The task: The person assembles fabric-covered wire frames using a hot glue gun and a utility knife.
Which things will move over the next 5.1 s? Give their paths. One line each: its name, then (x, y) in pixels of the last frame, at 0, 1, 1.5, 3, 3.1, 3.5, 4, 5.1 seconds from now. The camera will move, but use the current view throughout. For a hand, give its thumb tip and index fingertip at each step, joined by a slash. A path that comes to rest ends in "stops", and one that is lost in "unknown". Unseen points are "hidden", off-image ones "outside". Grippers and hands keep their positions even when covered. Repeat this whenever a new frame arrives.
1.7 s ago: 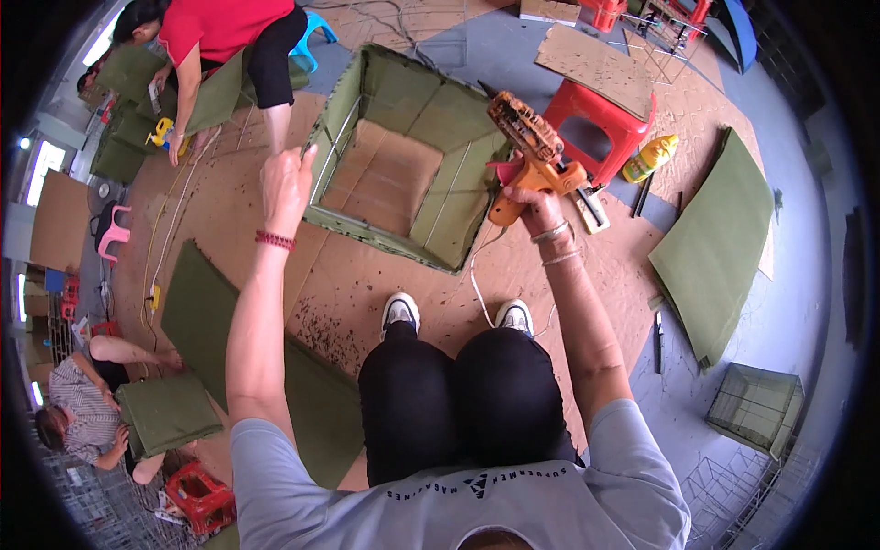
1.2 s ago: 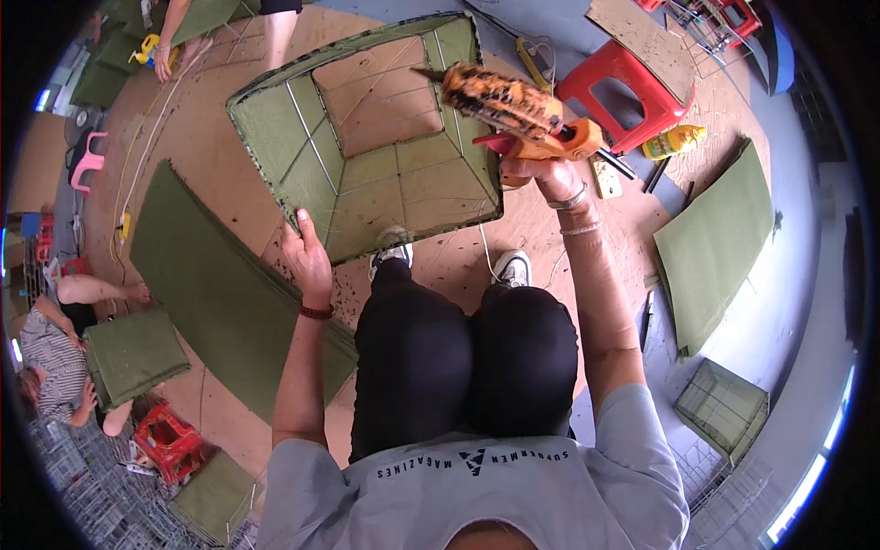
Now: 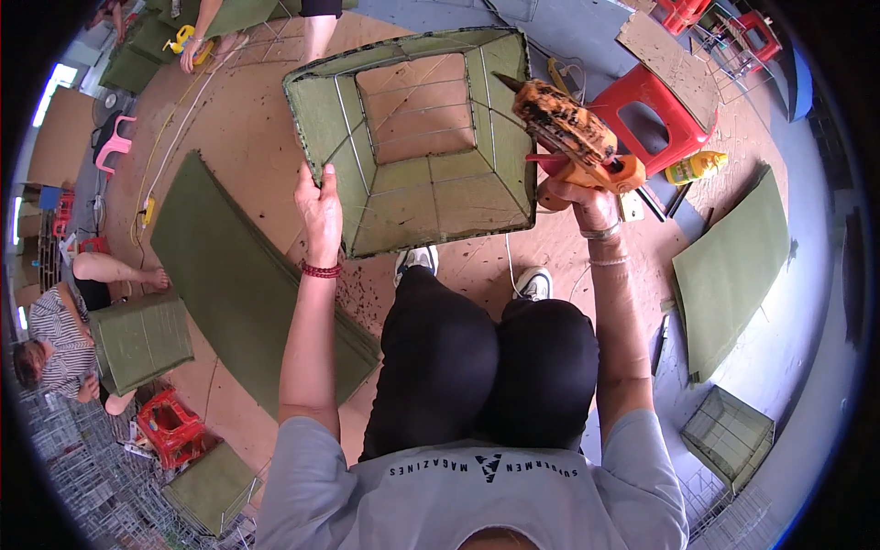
green fabric-covered wire frame: (415, 142) (409, 119) (379, 128) (402, 131) stops
orange hot glue gun: (575, 137) (579, 195) (546, 93) (499, 194) (500, 196) (496, 209) stops
left hand: (333, 163)/(324, 148) (323, 127)/(329, 140) (338, 193)/(367, 190) (406, 236)/(403, 225) (404, 239)/(403, 229) (397, 243)/(405, 231) stops
right hand: (558, 186)/(553, 153) (551, 236)/(553, 189) (533, 153)/(518, 110) (513, 233)/(507, 198) (516, 239)/(502, 199) (507, 241)/(502, 196) (501, 238)/(498, 204) (503, 235)/(497, 203)

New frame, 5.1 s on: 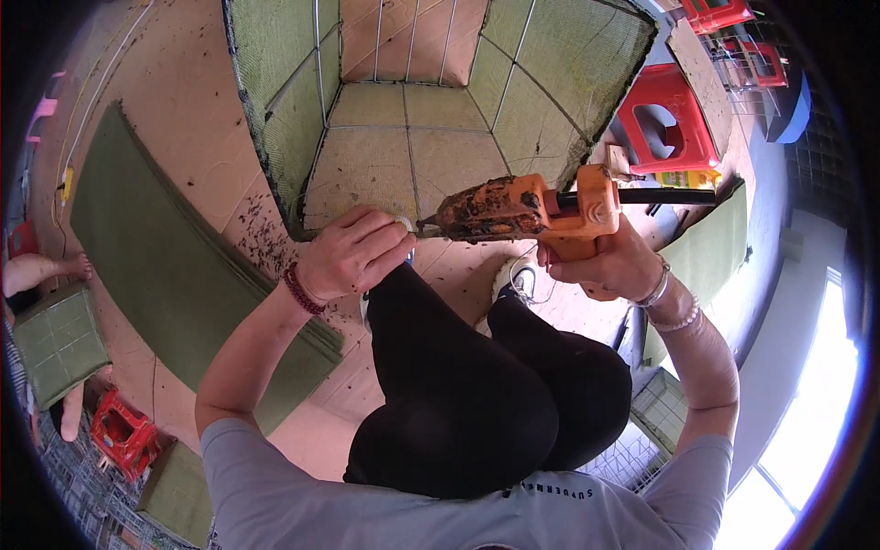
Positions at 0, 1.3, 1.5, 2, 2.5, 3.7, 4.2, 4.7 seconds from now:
green fabric-covered wire frame: (419, 94) (409, 64) (404, 52) (380, 45) (446, 28) (439, 26) (432, 8) (461, 21)
orange hot glue gun: (529, 214) (616, 234) (605, 215) (611, 193) (622, 216) stops
left hand: (395, 251)/(409, 239) (381, 226)/(380, 221) (367, 221)/(366, 218) (370, 212)/(369, 208) (412, 176)/(411, 170) (418, 165)/(426, 135) (414, 152)/(420, 110) (425, 158)/(432, 142)
right hand: (556, 277)/(550, 229) (624, 233)/(616, 229) (623, 217)/(616, 211) (617, 198)/(623, 192) (470, 186)/(459, 167) (468, 171)/(468, 155) (441, 176)/(436, 128) (513, 161)/(522, 150)

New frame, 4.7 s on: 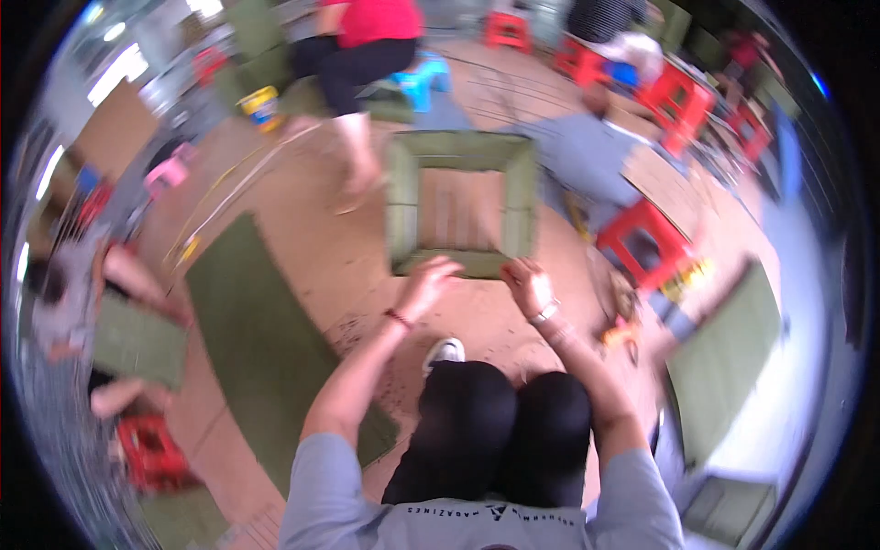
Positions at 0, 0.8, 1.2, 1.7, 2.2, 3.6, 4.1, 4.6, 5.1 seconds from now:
green fabric-covered wire frame: (461, 205) (443, 208) (436, 205) (447, 200) (449, 197) (457, 206) stops
left hand: (452, 280)/(454, 270) (414, 287)/(416, 277) (401, 292)/(403, 280) (410, 278)/(412, 267) (433, 270)/(430, 265) (465, 281)/(459, 280) (466, 286)/(461, 284) (459, 286)/(454, 283) (450, 282)/(448, 276)
right hand: (499, 277)/(503, 269) (655, 319)/(651, 326) (683, 263)/(682, 271) (692, 273)/(694, 281) (633, 288)/(632, 296) (480, 297)/(473, 275) (478, 294)/(476, 277) (468, 292)/(470, 288) (451, 286)/(450, 282)

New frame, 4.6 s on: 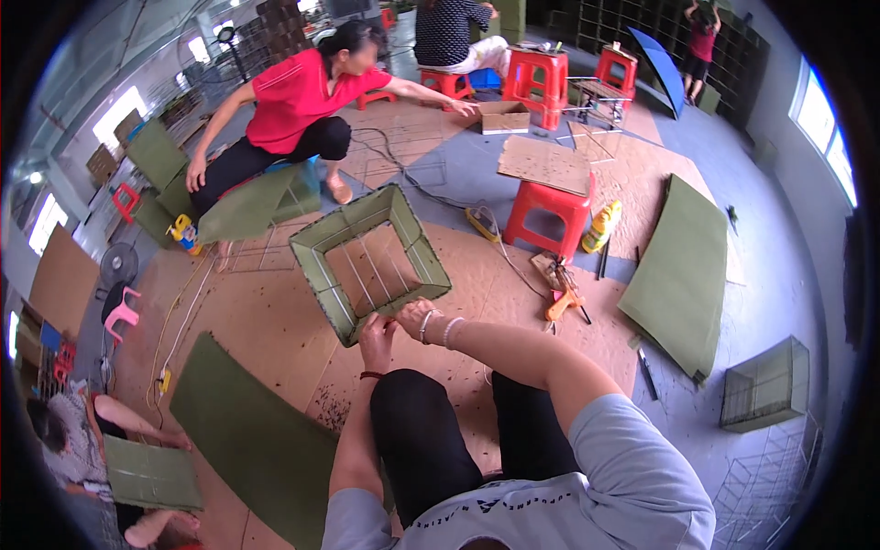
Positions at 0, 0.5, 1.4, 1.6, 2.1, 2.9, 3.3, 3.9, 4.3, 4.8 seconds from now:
right hand: (406, 326)/(407, 322) (389, 326)/(389, 323) (395, 328)/(398, 323) (394, 326)/(396, 322) (393, 329)/(395, 323) (397, 329)/(398, 325) (391, 330)/(395, 325) (393, 326)/(393, 321) (384, 337)/(390, 327) (393, 331)/(392, 322)

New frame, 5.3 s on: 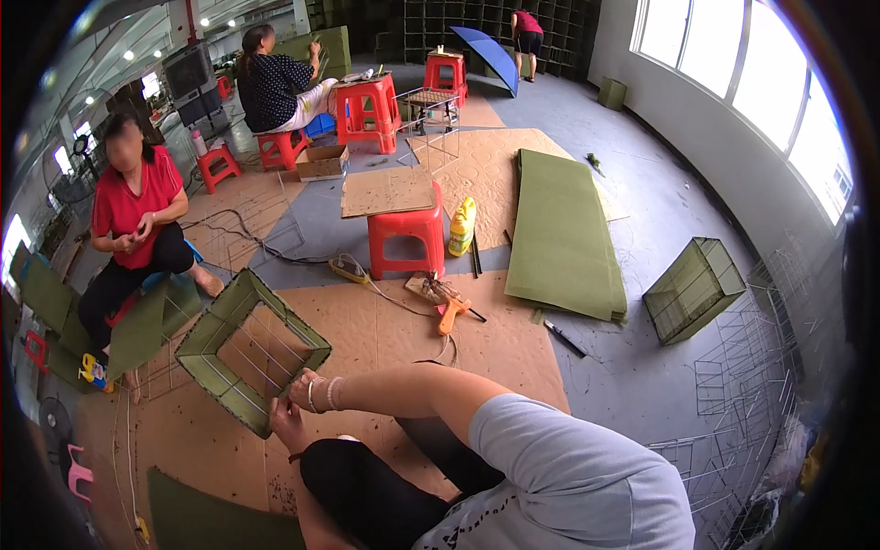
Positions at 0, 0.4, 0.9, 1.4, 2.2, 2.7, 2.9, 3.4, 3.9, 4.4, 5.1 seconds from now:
left hand: (292, 398)/(289, 398) (293, 397)/(288, 399) (292, 401)/(288, 396) (296, 398)/(291, 399) (295, 397)/(291, 403) (294, 401)/(289, 404) (296, 398)/(290, 402) (299, 398)/(291, 402) (297, 401)/(290, 403) (307, 389)/(302, 389) (303, 399)/(298, 401)
right hand: (309, 407)/(299, 395) (308, 407)/(303, 398) (301, 402)/(292, 389) (305, 405)/(302, 398) (309, 403)/(306, 398) (304, 404)/(304, 399) (305, 404)/(305, 398) (312, 403)/(306, 398) (314, 403)/(307, 399) (319, 393)/(305, 394) (316, 386)/(317, 385)

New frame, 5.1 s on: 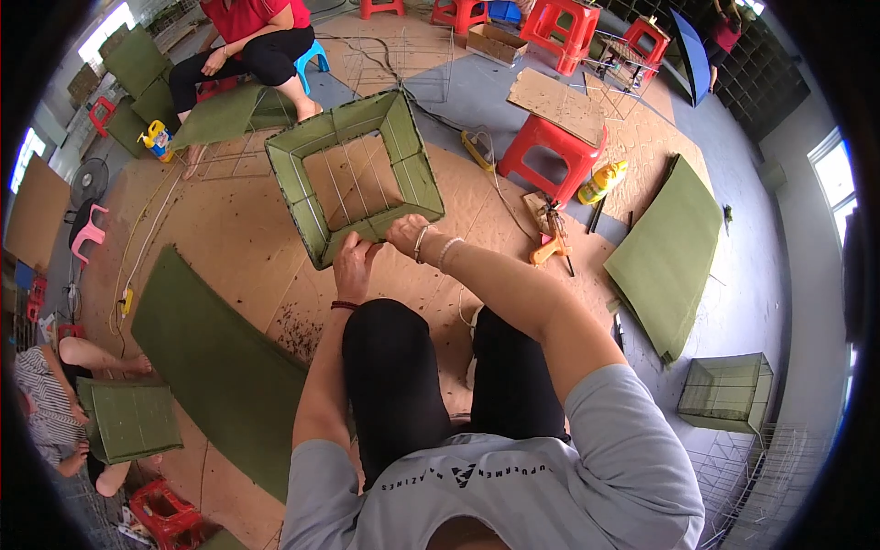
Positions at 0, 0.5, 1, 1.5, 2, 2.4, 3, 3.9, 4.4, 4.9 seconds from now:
green fabric-covered wire frame: (353, 177) (356, 179) (363, 185) (389, 174) (366, 197) (369, 219) (385, 235) (393, 229) stops
black utility knife: (617, 331) (617, 331) (617, 331) (617, 331) (617, 331) (600, 348) (627, 241) (557, 230) (549, 230) (552, 223)
left hand: (379, 246)/(372, 245) (381, 248)/(374, 247) (379, 262)/(380, 258) (345, 220)/(343, 212) (347, 231)/(332, 230) (366, 297)/(356, 295) (449, 219)/(441, 213) (479, 251)/(473, 254) (483, 242)/(477, 235) (405, 193)/(406, 206)
right hand: (397, 240)/(397, 239) (398, 237)/(399, 233) (431, 184)/(434, 179) (436, 185)/(443, 194) (610, 352)/(610, 353) (594, 348)/(601, 348) (631, 232)/(626, 220) (576, 236)/(563, 218) (568, 234)/(552, 224) (566, 228)/(560, 219)

